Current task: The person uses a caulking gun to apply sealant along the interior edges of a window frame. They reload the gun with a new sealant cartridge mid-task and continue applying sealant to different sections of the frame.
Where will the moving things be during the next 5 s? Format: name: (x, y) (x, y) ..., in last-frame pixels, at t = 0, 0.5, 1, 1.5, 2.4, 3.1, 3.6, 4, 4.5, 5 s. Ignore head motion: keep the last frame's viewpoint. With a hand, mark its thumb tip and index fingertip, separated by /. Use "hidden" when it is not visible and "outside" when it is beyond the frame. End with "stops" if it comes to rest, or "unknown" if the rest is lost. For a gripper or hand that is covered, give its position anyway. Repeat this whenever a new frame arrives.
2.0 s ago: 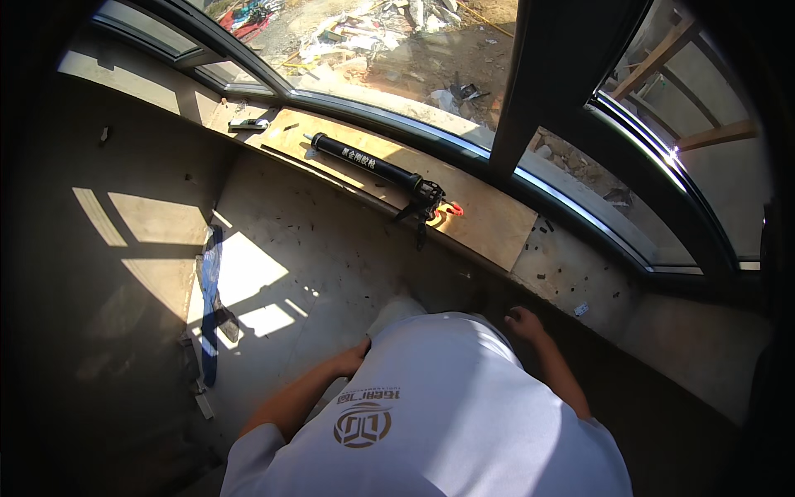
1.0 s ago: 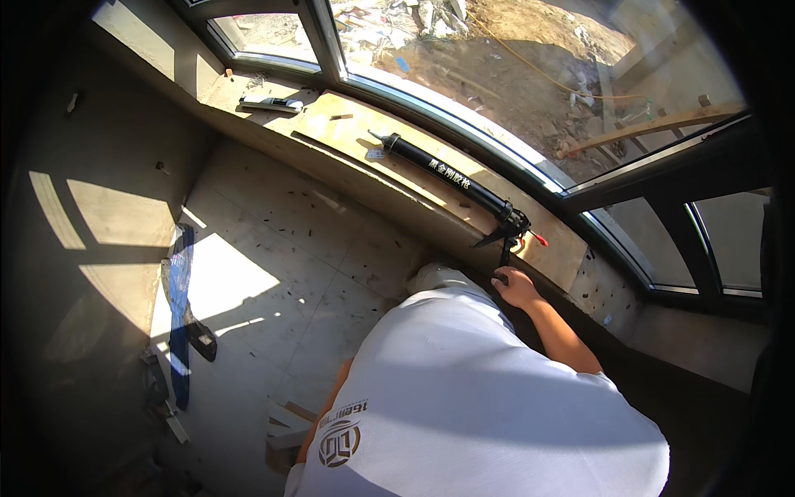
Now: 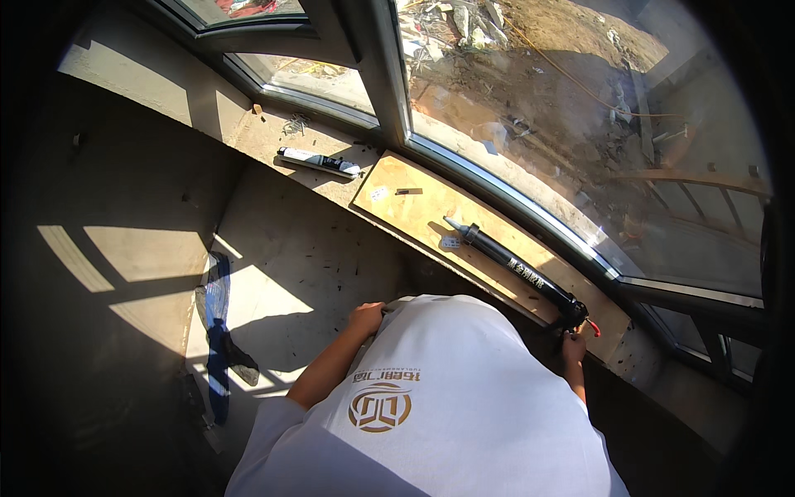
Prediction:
black caulking gun: (524, 272) (526, 274) (523, 274) (516, 270) (539, 287) (556, 234) (647, 93) (665, 28) (642, 1) outside
black cap with gray nozzle: (470, 232) (468, 231) (470, 233) (464, 232) (473, 217) (447, 91) outside outside outside outside
left hand: (380, 317)/(386, 302) (399, 297)/(402, 283) (404, 310)/(406, 287) (397, 318)/(398, 301) (495, 227)/(500, 233) (498, 105)/(521, 139) unknown
right hand: (564, 331)/(566, 338) (548, 351)/(550, 356) (559, 349)/(561, 351) (557, 326)/(560, 330) (596, 371)/(573, 359) (574, 394)/(566, 361) (623, 455)/(601, 421) (633, 491)/(616, 452) outside/(601, 465) outside/(589, 473)

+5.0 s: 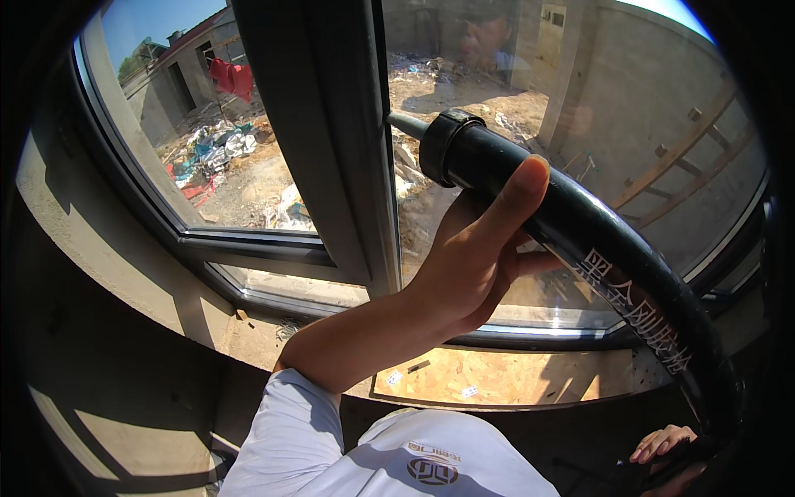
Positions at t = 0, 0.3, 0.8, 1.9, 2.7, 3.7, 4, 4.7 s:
black caulking gun: (617, 258) (607, 274) (607, 259) (557, 329) (515, 367) (477, 393) (467, 397) (460, 399)
black cap with gray nozzle: (445, 144) (443, 159) (439, 140) (431, 222) (423, 285) (415, 323) (410, 329) (410, 337)
left hand: (516, 158)/(555, 185) (507, 178)/(546, 199) (509, 158)/(552, 186) (486, 250)/(513, 262) (467, 310)/(479, 311) (446, 338)/(447, 343) (443, 344)/(442, 348) (436, 351)/(435, 355)

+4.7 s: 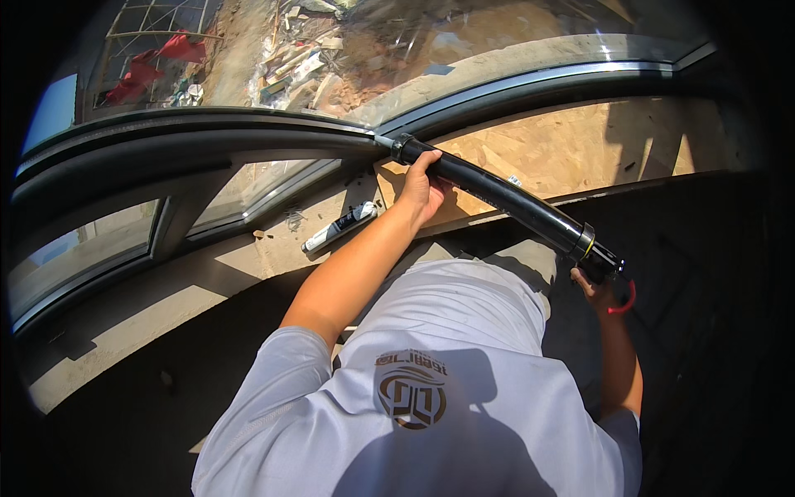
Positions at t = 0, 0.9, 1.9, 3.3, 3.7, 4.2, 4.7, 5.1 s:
black caulking gun: (507, 199) (456, 240) (407, 262) (564, 233) (596, 226) (621, 224) (639, 220) (651, 206)
black cap with gray nozzle: (402, 148) (372, 162) (365, 155) (490, 103) (515, 96) (536, 91) (550, 89) (559, 86)
left hand: (436, 151)/(443, 155) (409, 154)/(427, 165) (399, 163)/(423, 175) (527, 119)/(554, 144) (551, 113)/(578, 140) (569, 107)/(597, 135) (584, 106)/(605, 129) (595, 100)/(607, 118)
right hand: (569, 278)/(578, 263) (510, 366)/(528, 326) (437, 402)/(462, 386) (623, 393)/(651, 387) (651, 383)/(680, 379) (678, 375)/(703, 371) (689, 370)/(717, 366) (653, 376)/(691, 353)

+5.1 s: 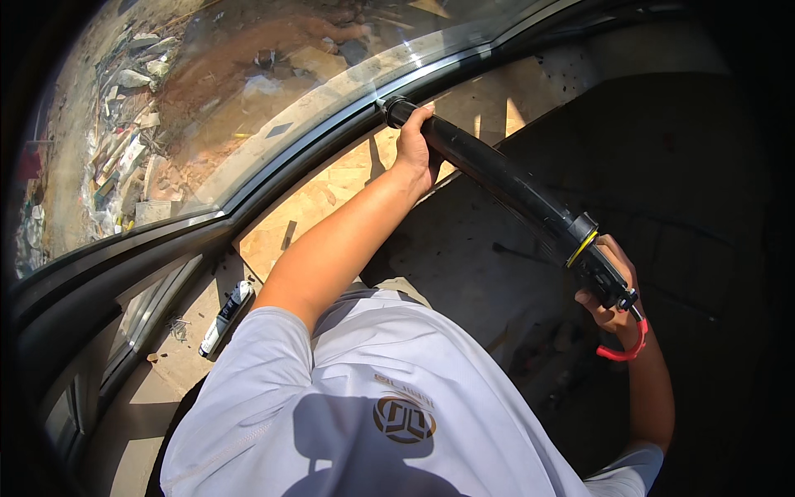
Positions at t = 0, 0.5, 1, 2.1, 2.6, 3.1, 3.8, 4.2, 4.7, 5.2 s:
black caulking gun: (504, 181) (473, 192) (459, 207) (504, 358) (338, 452) (288, 464) (265, 451) (243, 442) (220, 437) (222, 423)
black cap with gray nozzle: (396, 111) (385, 114) (417, 121) (590, 361) outside outside (205, 492) (182, 460) (170, 449) (179, 446)
left hand: (426, 108)/(440, 119) (431, 108)/(430, 123) (445, 115)/(440, 130) (477, 364)/(487, 339) (351, 446)/(342, 423) (309, 461)/(296, 433) (291, 467)/(279, 454) (262, 456)/(254, 443) (239, 452)/(229, 442) (240, 439)/(230, 423)
right hand: (569, 299)/(589, 266) (559, 362)/(520, 319) (491, 368)/(458, 343) (558, 342)/(570, 314) (394, 489)/(335, 425) outside/(249, 448) (202, 462)/(203, 458) (171, 424)/(184, 435) (156, 408)/(166, 420) (173, 417)/(176, 407)

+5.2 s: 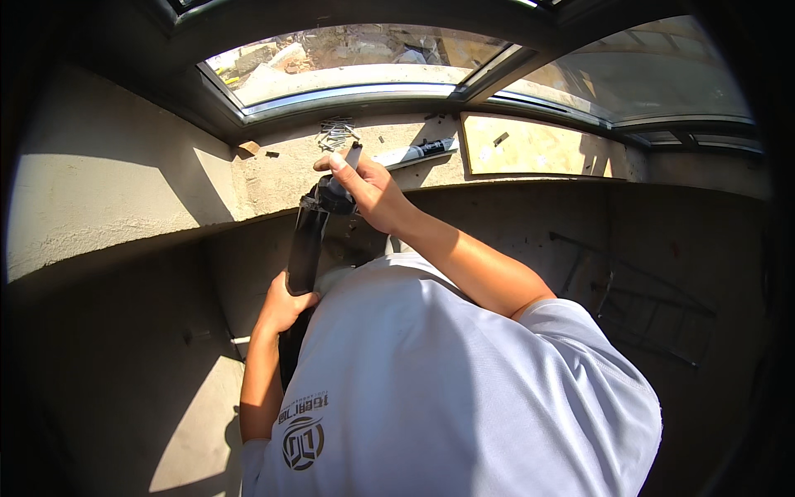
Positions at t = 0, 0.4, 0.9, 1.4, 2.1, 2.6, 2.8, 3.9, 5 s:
black caulking gun: (302, 267) (327, 271) (369, 296) (374, 304) (253, 365) (315, 328) (300, 330) (364, 278) (317, 290)
black cap with gray nozzle: (338, 190) (469, 161) (467, 134) (451, 132) (461, 131) stops
crumpled black sealant wrapper: hidden (340, 198) (370, 218) (368, 228) (110, 419) outside outside (343, 244) (298, 322)
left hand: (318, 299)/(309, 275) (346, 300)/(330, 276) (391, 313)/(379, 304) (399, 323)/(384, 314) (269, 325)/(230, 325) (278, 385)/(278, 355) (325, 345)/(295, 332) (400, 268)/(359, 261) (337, 304)/(314, 287)
right hand: (333, 165)/(323, 172) (471, 140)/(458, 151) (459, 128)/(461, 128) (442, 133)/(451, 116) (419, 281)/(409, 278) (388, 274)/(372, 227) (386, 269)/(376, 259) (466, 346)/(403, 246) (307, 319)/(287, 281)

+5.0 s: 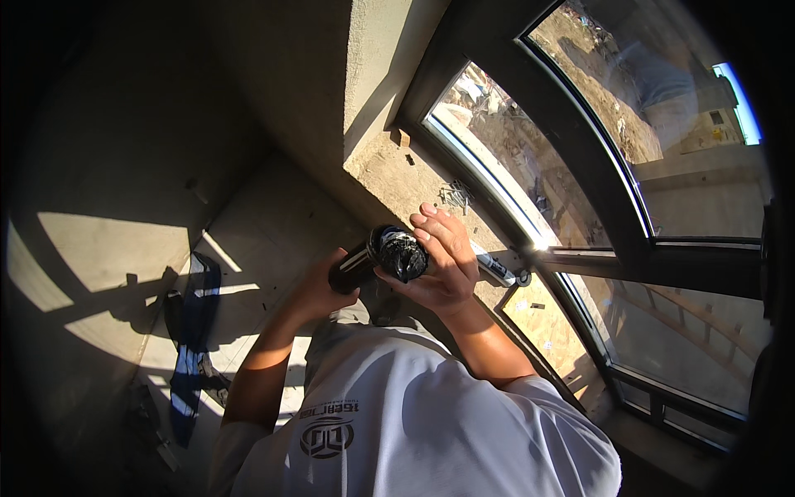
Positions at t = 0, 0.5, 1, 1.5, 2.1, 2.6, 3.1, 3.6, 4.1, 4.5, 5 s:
black caulking gun: (354, 267) (288, 256) (267, 230) (246, 282) (438, 332) (569, 393) (573, 451) (440, 304) (517, 374) (504, 419) (501, 408)
white and black sealant sausage pack: (491, 265) (491, 265) (491, 265) (491, 265) (491, 265) (491, 265) (491, 265) (491, 265) (491, 265) (470, 257) (494, 282)
crumpled black sealant wrapper: (404, 257) (378, 168) stops
left hand: (357, 291)/(353, 264) (292, 275)/(286, 258) (287, 248)/(282, 238) (293, 316)/(271, 287) (507, 413)/(507, 399) (449, 381)/(469, 361) (380, 340)/(397, 323) (476, 375)/(480, 355) (468, 366)/(500, 347) (463, 264)/(477, 254) (479, 289)/(487, 276)
right hand: (375, 268)/(416, 230) (369, 178)/(386, 163) (373, 233)/(398, 211) (350, 329)/(338, 302) (415, 351)/(428, 347) (440, 393)/(451, 377) (479, 435)/(496, 408) (410, 362)/(422, 339) (497, 356)/(522, 353) (493, 397)/(511, 404) (490, 393)/(506, 398)

